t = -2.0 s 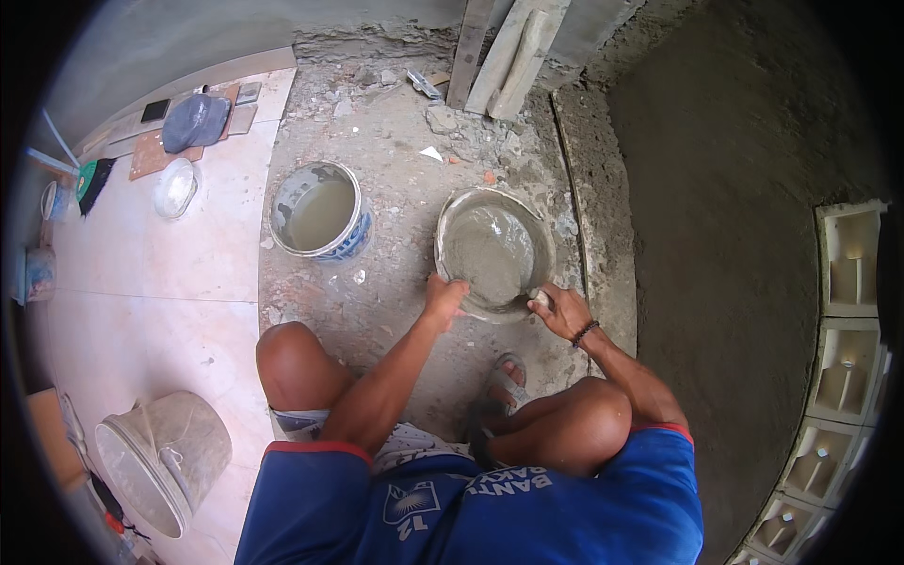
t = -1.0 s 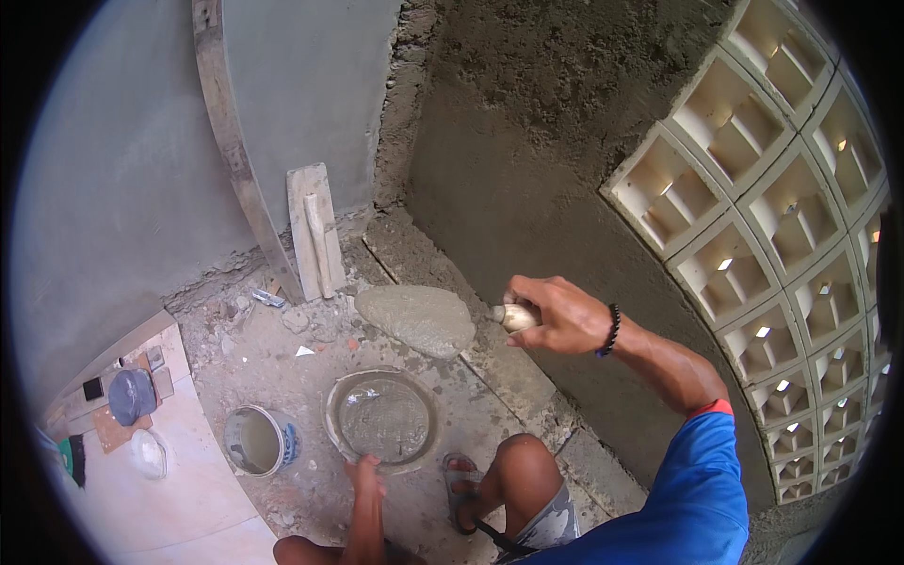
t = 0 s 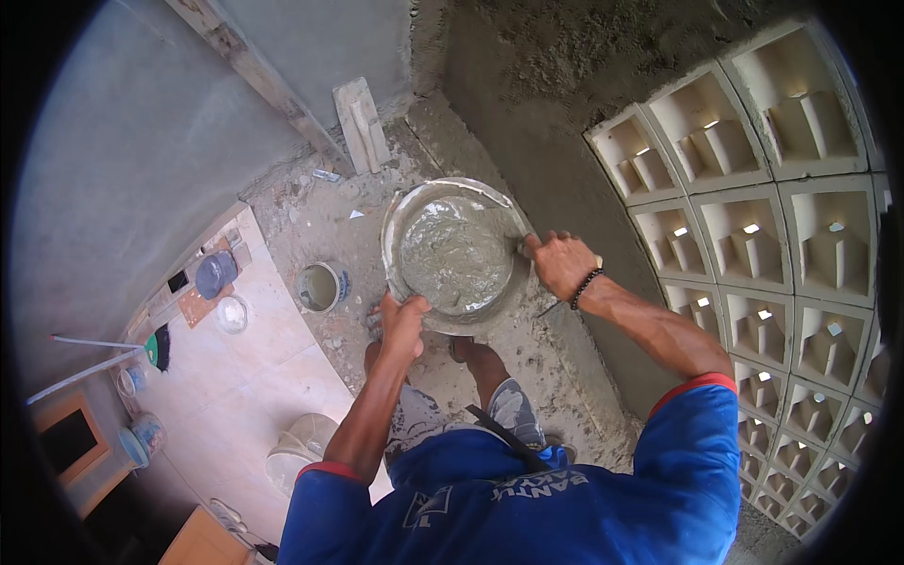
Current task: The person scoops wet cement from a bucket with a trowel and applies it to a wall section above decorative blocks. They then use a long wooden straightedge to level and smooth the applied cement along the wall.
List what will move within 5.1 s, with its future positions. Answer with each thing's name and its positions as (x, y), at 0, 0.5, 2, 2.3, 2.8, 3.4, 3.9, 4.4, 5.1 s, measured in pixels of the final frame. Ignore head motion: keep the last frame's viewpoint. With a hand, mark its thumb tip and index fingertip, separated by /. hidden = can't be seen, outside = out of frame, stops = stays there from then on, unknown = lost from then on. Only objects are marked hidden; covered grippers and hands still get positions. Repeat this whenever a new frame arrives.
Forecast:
cement bucket: (455, 257) (429, 226) (402, 180) (384, 162) (331, 185) (351, 186) (387, 122) (354, 138) (328, 186)
trowel with pale handle: (506, 242) (467, 253) (442, 193) (418, 184) (332, 105) (481, 16) (425, 148) (392, 106) outside
left hand: (425, 306)/(420, 283) (386, 265)/(390, 241) (363, 226)/(365, 206) (343, 202)/(346, 179) (298, 215)/(298, 194) (321, 232)/(321, 214) (348, 169)/(345, 145) (321, 184)/(321, 162) (299, 235)/(300, 216)
right hand: (544, 258)/(539, 243) (506, 286)/(512, 271) (479, 215)/(477, 194) (467, 209)/(470, 192) (392, 117)/(400, 91) (528, 27)/(529, 14) (461, 169)/(455, 151) (455, 122)/(455, 104) outside

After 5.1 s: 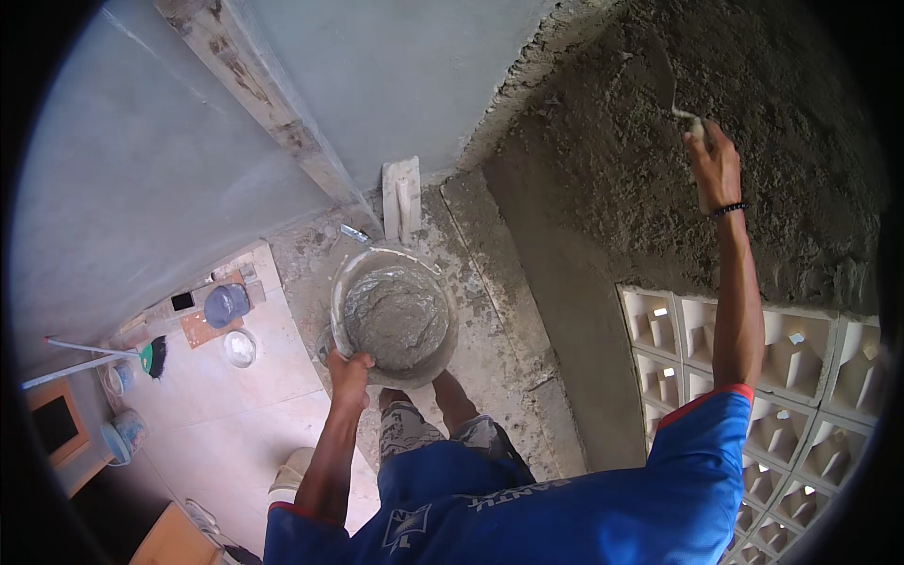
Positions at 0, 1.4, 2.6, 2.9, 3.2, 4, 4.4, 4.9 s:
cement bucket: (394, 315) (413, 337) (494, 356) (461, 353) (431, 355) (511, 374) (515, 376) (472, 369)
trowel with pale handle: (667, 93) (500, 347) (508, 372) (509, 368) (509, 405) (572, 361) (530, 392) (532, 396)
left hand: (367, 364)/(363, 337) (376, 380)/(367, 340) (450, 389)/(451, 345) (419, 383)/(419, 348) (393, 390)/(387, 351) (467, 408)/(466, 371) (474, 407)/(473, 367) (435, 403)/(434, 368)
right hand: (689, 134)/(699, 121) (563, 391)/(562, 346) (540, 412)/(546, 394) (552, 418)/(558, 396) (568, 444)/(569, 402) (598, 396)/(596, 376) (557, 426)/(562, 411) (575, 432)/(582, 409)

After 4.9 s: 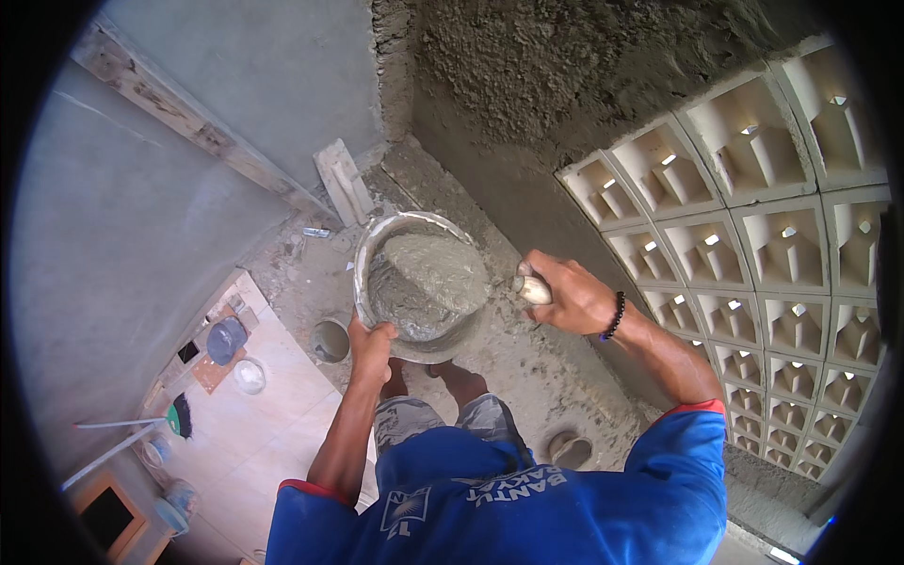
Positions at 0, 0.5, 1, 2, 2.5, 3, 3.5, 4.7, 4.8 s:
cement bucket: (418, 290) (405, 307) (456, 279) (421, 289) (420, 298) (472, 280) (438, 278) (435, 261) (437, 258)
trowel with pale handle: (460, 278) (622, 116) (504, 259) (464, 292) (683, 68) (526, 268) (469, 284) (505, 213) (504, 218)
left hand: (391, 333)/(383, 301) (382, 349)/(374, 325) (424, 326)/(414, 289) (389, 332)/(381, 295) (392, 345)/(385, 311) (438, 328)/(425, 283) (403, 332)/(390, 285) (394, 312)/(383, 270) (398, 310)/(386, 266)
right hand: (527, 306)/(525, 279) (651, 158)/(656, 143) (541, 285)/(534, 266) (539, 328)/(540, 294) (715, 122)/(716, 106) (566, 283)/(560, 267) (527, 317)/(526, 296) (580, 229)/(570, 208) (575, 234)/(564, 214)

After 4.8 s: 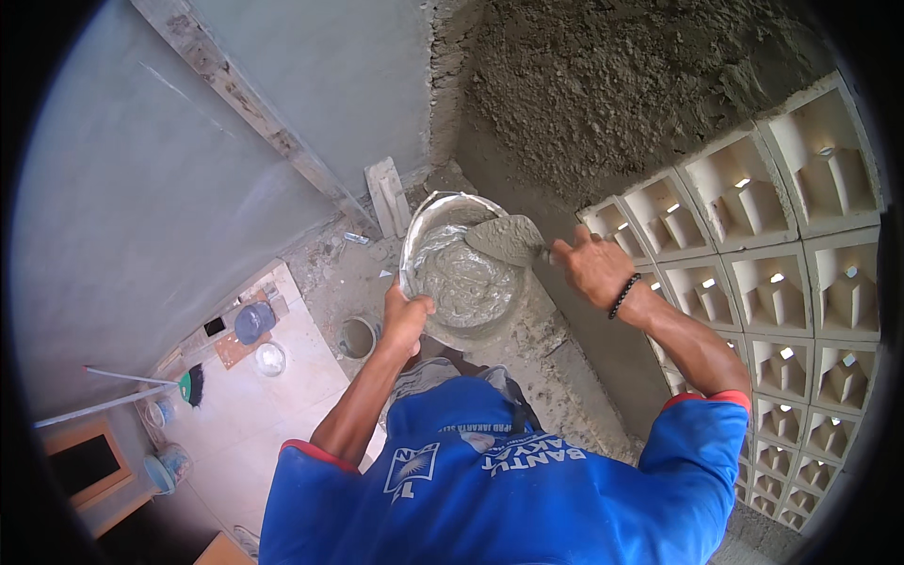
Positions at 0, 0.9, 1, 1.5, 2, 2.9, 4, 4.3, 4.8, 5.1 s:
cement bucket: (465, 271) (411, 280) (401, 283) (398, 280) (453, 237) (396, 225) (404, 193) (395, 187) (372, 207) (358, 226)
trowel with pale handle: (523, 246) (441, 235) (417, 219) (640, 2) (507, 213) (410, 176) (450, 199) (426, 205) (387, 146) (411, 96)
left hand: (428, 308)/(423, 273) (378, 302)/(375, 267) (369, 306)/(364, 271) (369, 314)/(362, 284) (420, 278)/(413, 243) (367, 247)/(360, 215) (371, 225)/(369, 196) (362, 221)/(359, 194) (343, 235)/(340, 208) (333, 258)/(329, 229)
right hand: (577, 264)/(571, 248) (517, 277)/(518, 240) (511, 262)/(511, 216) (661, 43)/(670, 35) (548, 242)/(541, 225) (474, 200)/(474, 172) (478, 209)/(475, 200) (468, 228)/(468, 213) (445, 164)/(443, 136) (463, 77)/(468, 77)

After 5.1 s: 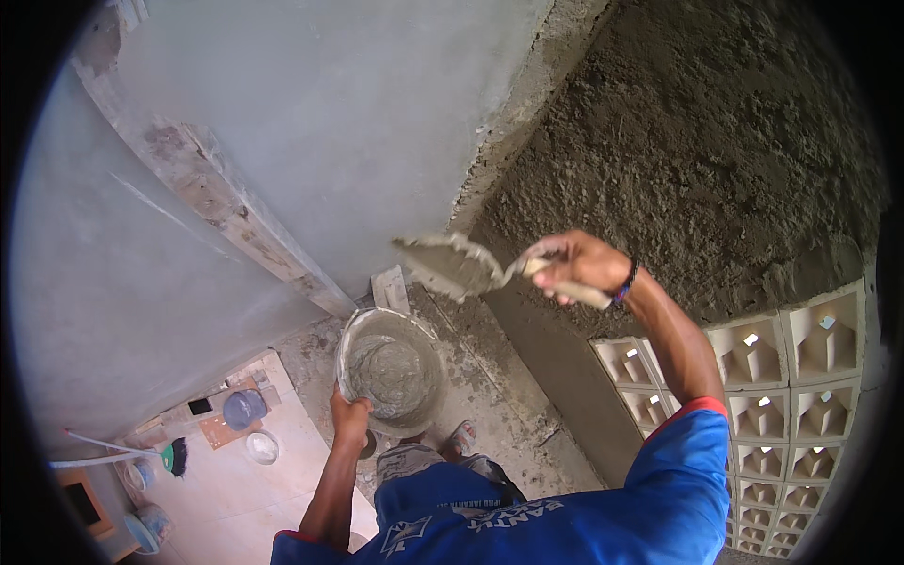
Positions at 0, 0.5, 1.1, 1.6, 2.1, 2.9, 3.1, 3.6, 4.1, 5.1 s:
cement bucket: (391, 371) (418, 367) (448, 346) (426, 359) (409, 366) (479, 350) (482, 353) (445, 359) (422, 368) (547, 381)
trowel with pale handle: (480, 270) (513, 306) (465, 371) (479, 326) (672, 85) (501, 371) (486, 378) (517, 328) (641, 189) (543, 400)
left hand: (368, 405)/(358, 370) (390, 398)/(381, 365) (414, 379)/(405, 340) (393, 386)/(388, 346) (378, 400)/(371, 362) (444, 380)/(439, 336) (444, 383)/(441, 341) (411, 385)/(408, 346) (384, 402)/(381, 364) (509, 409)/(504, 365)
right hand: (546, 266)/(541, 253) (569, 322)/(559, 306) (503, 392)/(498, 374) (541, 361)/(542, 335) (696, 131)/(694, 125) (532, 388)/(527, 370) (518, 403)/(515, 384) (571, 372)/(577, 340) (699, 234)/(689, 220) (573, 424)/(572, 407)

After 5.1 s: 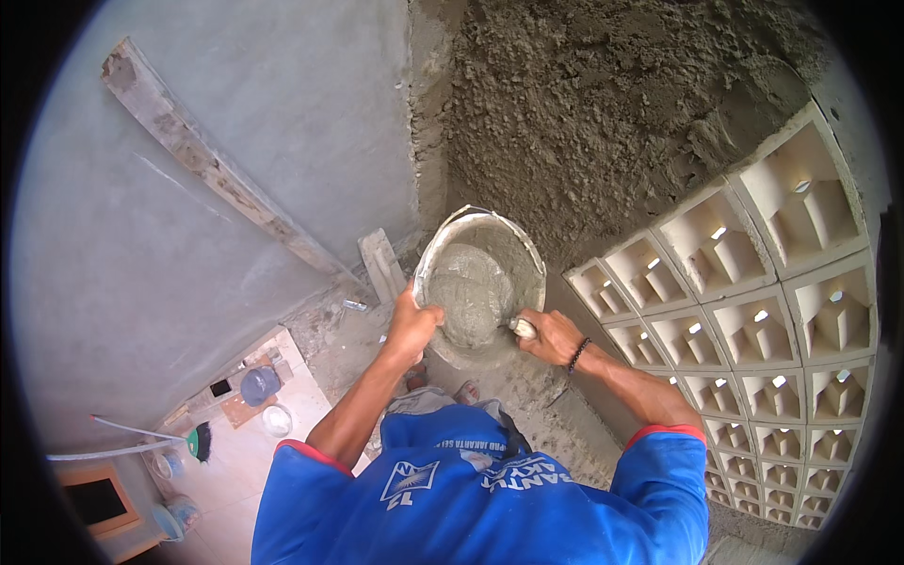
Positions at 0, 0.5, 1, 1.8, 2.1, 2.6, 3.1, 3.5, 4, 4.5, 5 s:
cement bucket: (479, 288) (465, 318) (436, 332) (460, 307) (451, 307) (416, 320) (436, 347) (513, 368) (539, 371) (485, 359) (460, 363)
trowel with pale handle: (489, 316) (513, 276) (676, 44) (483, 335) (468, 322) (459, 293) (687, 104) (564, 339) (548, 385) (558, 363) (737, 121)
left hand: (439, 315)/(436, 275) (429, 342)/(422, 301) (403, 363)/(394, 325) (419, 333)/(416, 288) (408, 334)/(411, 294) (378, 336)/(378, 295) (405, 381)/(395, 341) (475, 398)/(469, 354) (502, 394)/(498, 350) (448, 386)/(439, 343) (430, 396)/(421, 356)
right hand: (524, 341)/(523, 324) (586, 319)/(593, 281) (705, 96)/(703, 95) (510, 352)/(504, 333) (512, 355)/(512, 336) (547, 346)/(561, 297) (720, 162)/(718, 151) (600, 356)/(597, 343) (578, 404)/(577, 387) (623, 395)/(629, 359) (766, 182)/(761, 164)

